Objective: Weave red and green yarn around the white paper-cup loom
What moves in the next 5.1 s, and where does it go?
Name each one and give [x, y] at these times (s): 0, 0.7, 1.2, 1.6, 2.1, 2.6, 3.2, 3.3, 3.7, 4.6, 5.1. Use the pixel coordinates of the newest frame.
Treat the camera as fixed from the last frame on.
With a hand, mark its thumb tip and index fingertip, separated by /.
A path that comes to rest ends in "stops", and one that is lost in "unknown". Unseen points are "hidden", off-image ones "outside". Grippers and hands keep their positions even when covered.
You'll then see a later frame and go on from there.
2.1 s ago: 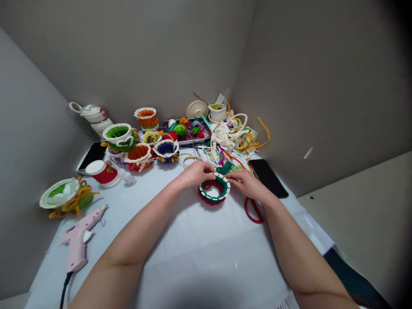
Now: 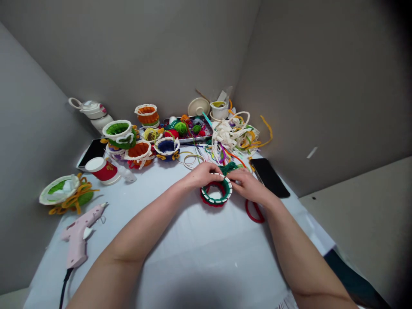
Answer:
dark green yarn bundle: [228, 167] [228, 169] [227, 171] [227, 171] [226, 170] [227, 172] [225, 174] [226, 175] [228, 179] [232, 188] [232, 189]
right hand: [227, 182]/[225, 186] [231, 184]/[227, 188] [231, 182]/[230, 184] [236, 183]/[233, 186] [228, 184]/[225, 187] [234, 182]/[231, 184] [234, 184]/[233, 187] [236, 184]/[234, 187] [229, 183]/[227, 188] [233, 181]/[230, 183] [232, 183]/[228, 185]

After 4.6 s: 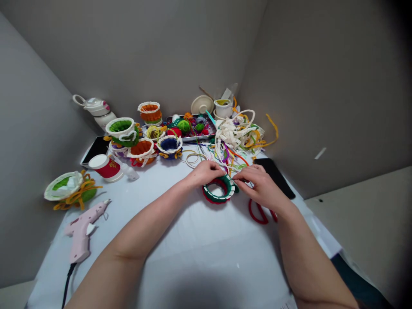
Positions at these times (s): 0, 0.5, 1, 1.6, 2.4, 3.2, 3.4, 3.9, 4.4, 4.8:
dark green yarn bundle: [236, 188] [236, 189] [236, 189] [236, 190] [237, 191] [237, 191] [237, 190] [237, 191] [237, 191] [244, 195]

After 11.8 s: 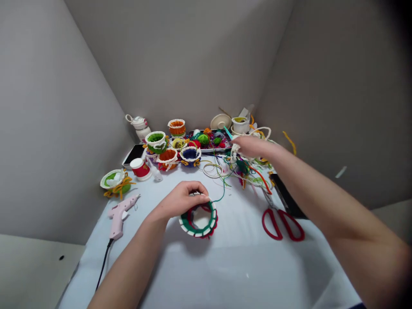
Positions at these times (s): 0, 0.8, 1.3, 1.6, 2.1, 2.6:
paper-cup loom woven with red and green yarn: [199, 219] [211, 213] [203, 216] [219, 202] stops
left hand: [211, 198]/[207, 201] [223, 198]/[219, 200] [219, 200]/[215, 201] [225, 187]/[222, 190] [222, 188]/[221, 191] [213, 179]/[211, 179]
right hand: [228, 144]/[227, 137] [240, 187]/[239, 191] [233, 201]/[233, 209] [245, 187]/[245, 191] [232, 187]/[224, 187] [229, 192]/[230, 197]

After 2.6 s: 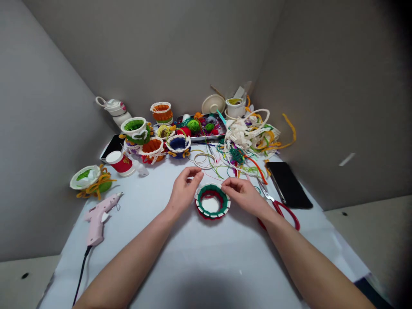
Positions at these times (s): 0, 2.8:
left hand: [203, 174]/[202, 173] [217, 223]/[212, 196]
right hand: [222, 187]/[222, 192] [203, 190]/[207, 189]

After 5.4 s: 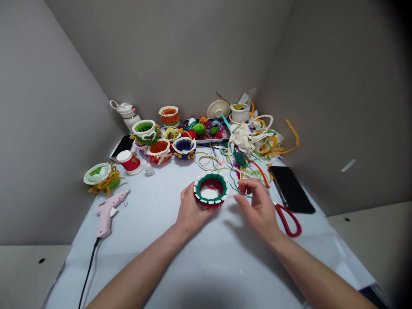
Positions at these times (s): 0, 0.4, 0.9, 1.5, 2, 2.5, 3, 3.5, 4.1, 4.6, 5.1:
paper-cup loom woven with red and green yarn: [212, 193] [213, 195] [216, 193] [215, 193] [215, 194] [217, 196] [218, 197] [220, 198] stops
right hand: [232, 194]/[234, 187] [226, 195]/[230, 199] [233, 184]/[233, 190] [229, 183]/[226, 186] [229, 188]/[226, 190] [233, 185]/[231, 187] [239, 189]/[232, 191] [232, 190]/[228, 194] [233, 190]/[229, 192] [235, 190]/[231, 192] [239, 187]/[238, 190]

